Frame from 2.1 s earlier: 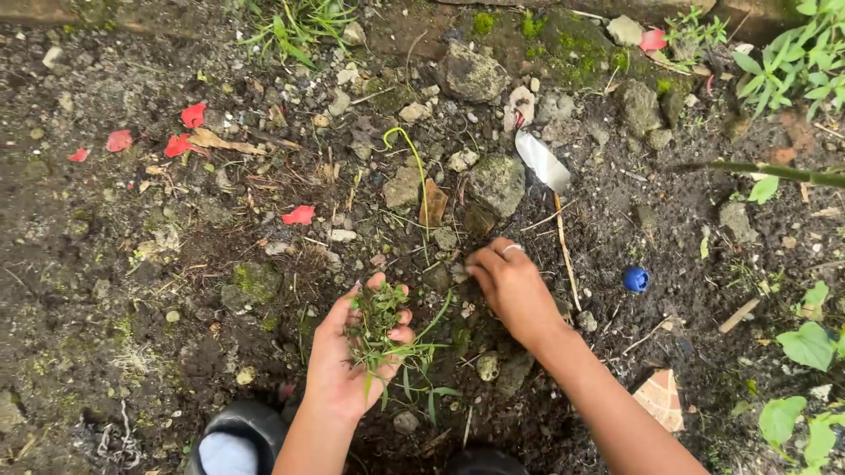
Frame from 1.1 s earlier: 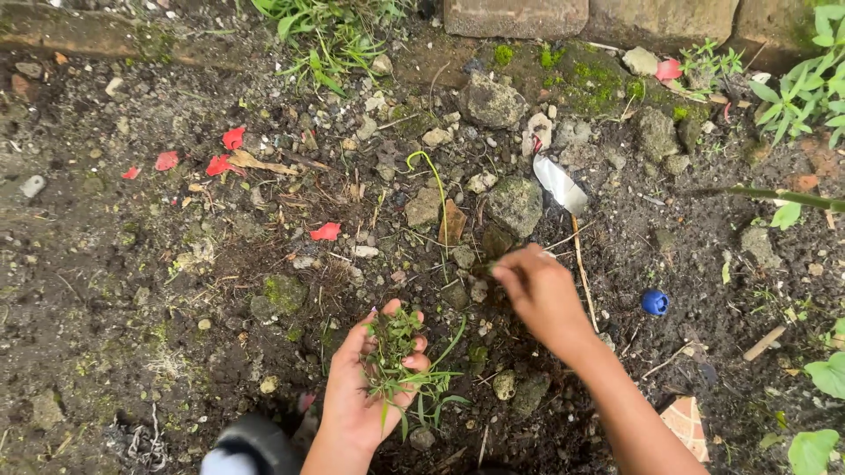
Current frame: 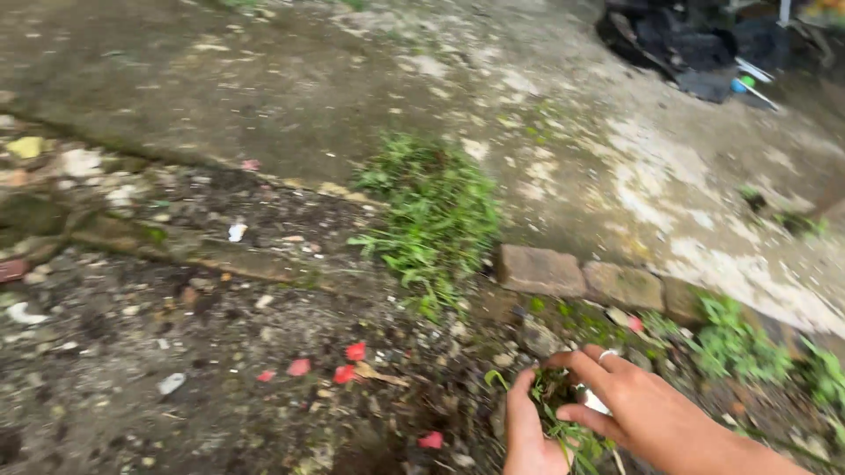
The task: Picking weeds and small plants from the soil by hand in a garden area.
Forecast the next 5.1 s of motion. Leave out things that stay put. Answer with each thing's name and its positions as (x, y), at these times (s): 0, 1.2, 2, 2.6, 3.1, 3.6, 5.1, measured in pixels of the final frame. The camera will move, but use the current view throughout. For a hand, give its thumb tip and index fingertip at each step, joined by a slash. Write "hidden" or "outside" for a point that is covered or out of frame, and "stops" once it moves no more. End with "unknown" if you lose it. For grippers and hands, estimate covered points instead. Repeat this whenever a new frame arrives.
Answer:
bunch of grassy weeds: (561, 412) (414, 164) hidden hidden hidden hidden hidden
left hand: (531, 370)/(553, 367) (392, 142)/(407, 154) (342, 36)/(319, 28) (231, 96)/(202, 91) (140, 34)/(152, 32) (145, 24)/(155, 23) (96, 21)/(92, 4)
right hand: (564, 411)/(552, 362) (450, 121)/(449, 124) outside (375, 42)/(377, 48) (305, 69)/(303, 81) (295, 27)/(296, 31) (83, 42)/(76, 42)

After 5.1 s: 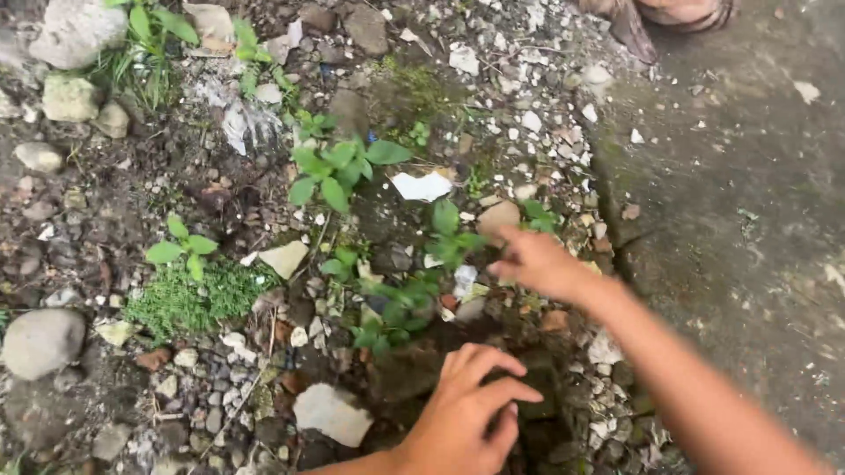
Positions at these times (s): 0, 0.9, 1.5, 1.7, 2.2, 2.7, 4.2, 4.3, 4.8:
leafy weed bunch with muddy roots: (452, 235) (457, 304) (491, 354) (617, 320) (640, 260) hidden (321, 334) stops
thin-stemmed weed with dark root clump: (412, 297) (412, 297) (412, 297) (412, 297) (412, 297) (412, 297) (412, 297) (383, 296) (415, 291)
left hand: (507, 419)/(529, 405) (379, 386)/(391, 377) (367, 370)/(379, 361) (393, 382)/(399, 375) (328, 308)/(335, 304) (365, 311)/(371, 304) (320, 307)/(320, 299) stops
right hand: (493, 275)/(491, 251) (457, 317)/(463, 309) (483, 354)/(483, 363) (575, 309)/(582, 338) (566, 311)/(564, 314) (607, 327)/(609, 332) (365, 289)/(384, 263) (395, 308)/(400, 294) (429, 308)/(429, 294)

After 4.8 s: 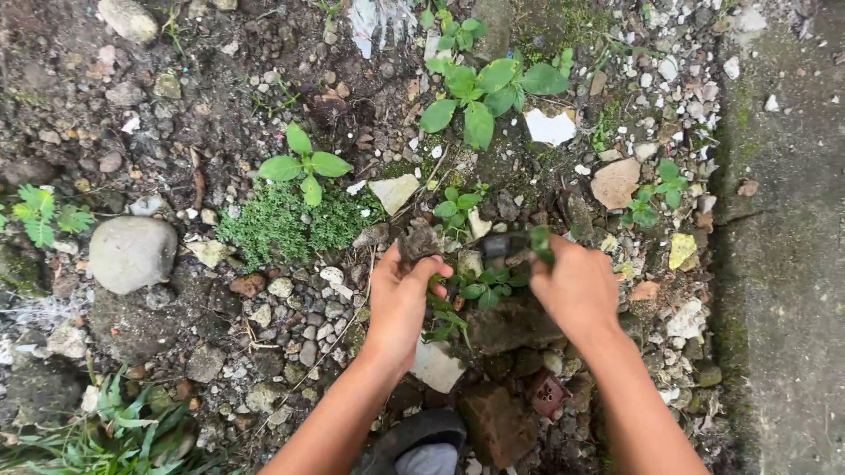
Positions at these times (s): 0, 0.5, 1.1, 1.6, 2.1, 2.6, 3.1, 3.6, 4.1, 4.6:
leafy weed bunch with muddy roots: (434, 286) (436, 290) (454, 303) (476, 306) (479, 318) (483, 314) (500, 313) (562, 308) (435, 344) (434, 358)
thin-stemmed weed with dark root clump: (531, 244) (724, 279) (605, 303) (577, 301) (536, 316) (536, 308) hidden hidden hidden hidden
low dark-green weed: (486, 286) (486, 286) (486, 286) (486, 286) (486, 286) (486, 286) (486, 286) (486, 286) (486, 286) (466, 292)
left hand: (436, 258)/(436, 250) (436, 259)/(435, 252) (458, 277)/(459, 268) (491, 288)/(486, 266) (516, 312)/(497, 270) (518, 332)/(502, 306) (530, 353)/(516, 324) (430, 266)/(423, 243) (419, 260)/(441, 269) (429, 287)/(437, 301)
right hand: (541, 264)/(539, 248) (677, 274)/(668, 272) (589, 292)/(579, 305) (560, 297)/(555, 317) (535, 290)/(525, 294) (511, 314)/(512, 300) (544, 266)/(532, 278) (589, 252)/(574, 261) (476, 278)/(492, 253) (490, 295)/(498, 279)

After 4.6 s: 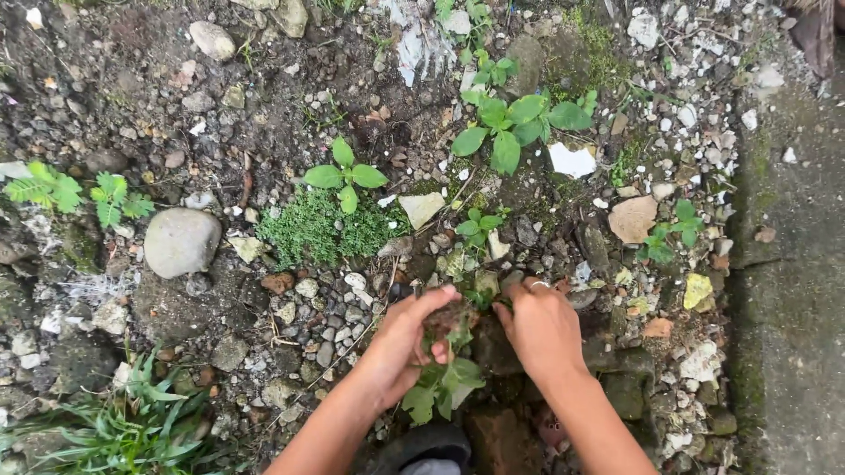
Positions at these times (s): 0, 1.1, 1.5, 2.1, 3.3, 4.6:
leafy weed bunch with muddy roots: (444, 363) (448, 352) (463, 344) (448, 358) stops
low dark-green weed: (486, 298) (504, 362) hidden hidden hidden hidden
small broad-leaved seedling: (478, 226) (478, 226) (478, 226) (478, 226) (478, 226) (546, 254)
left hand: (446, 292)/(450, 308) (454, 306)/(458, 291) (459, 299)/(465, 288) (448, 278)/(457, 288) (456, 288)/(446, 290) (449, 280)/(440, 283)
right hand: (501, 308)/(511, 293) (627, 307)/(617, 317) (633, 307)/(623, 317) (510, 296)/(516, 285) (525, 278)/(524, 272) (538, 269)/(546, 258)

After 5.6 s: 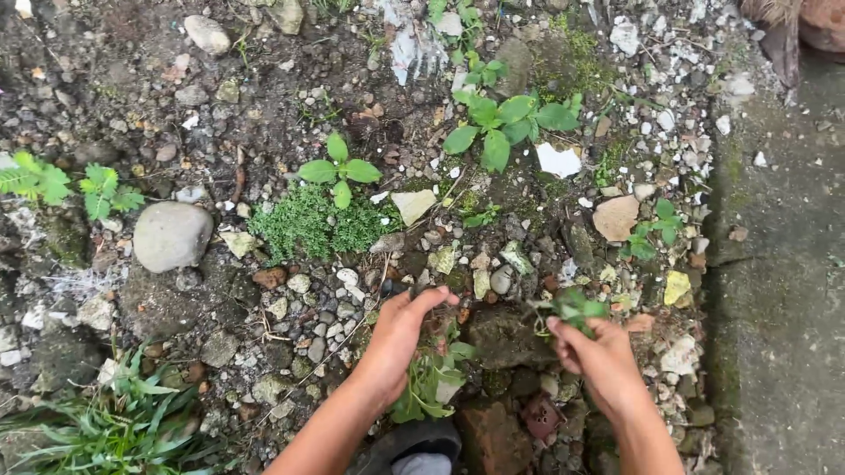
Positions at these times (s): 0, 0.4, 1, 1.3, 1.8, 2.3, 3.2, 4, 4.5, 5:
leafy weed bunch with muddy roots: (430, 369) (437, 372) (426, 375) (418, 376) (422, 377) (424, 375) (384, 374) (388, 367) stops
small broad-leaved seedling: (576, 310) (503, 322) (425, 371) hidden hidden hidden hidden hidden hidden hidden
tiny green sprig: (481, 216) (481, 216) (481, 216) (463, 231) (482, 233) (511, 306) hidden hidden hidden hidden
left hand: (441, 291)/(454, 304) (435, 287)/(460, 298) (425, 295)/(451, 303) (417, 292)/(443, 300) (419, 291)/(446, 300) (423, 295)/(447, 304) (391, 306)/(401, 293) (414, 299)/(416, 288) (406, 299)/(408, 288) (402, 296)/(405, 284)
right hand: (556, 326)/(559, 338) (485, 336)/(487, 325) (476, 245)/(497, 206) (488, 240)/(489, 229) (490, 247)/(497, 246) (503, 327)/(504, 333) (460, 248)/(462, 240) (464, 304)/(460, 294) (404, 228)/(417, 229) (414, 228)/(416, 230)

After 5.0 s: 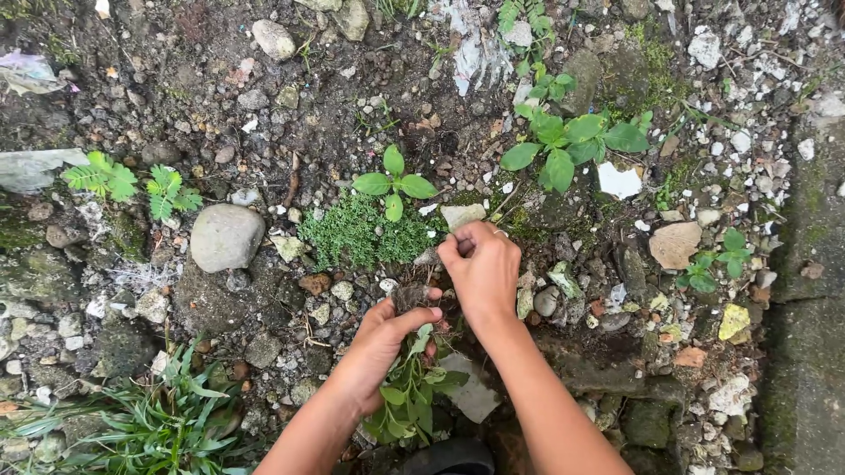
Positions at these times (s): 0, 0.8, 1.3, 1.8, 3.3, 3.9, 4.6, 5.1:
leafy weed bunch with muddy roots: (412, 380) (416, 377) (428, 390) (471, 398) (658, 256) (634, 260) (632, 269) (632, 261)
small round-leaved weed: (700, 272) (700, 272) (700, 272) (700, 272) (743, 232) (772, 270) hidden hidden
flat tan stone shard: (675, 244) (675, 244) (675, 244) (675, 244) (675, 244) (675, 244) (737, 196) (707, 267)
left hand: (437, 312)/(440, 299) (442, 309)/(443, 299) (459, 319)/(464, 310) (482, 296)/(507, 323) (707, 198)/(701, 213) (679, 202)/(677, 218) (669, 215)/(679, 234) (669, 201)/(680, 221)
right hand: (453, 242)/(455, 244) (561, 277)/(557, 268) (568, 312)/(572, 309) (508, 335)/(509, 339) (729, 233)/(725, 234) (735, 261)/(725, 261) (697, 211)/(710, 206) (714, 227)/(709, 206)

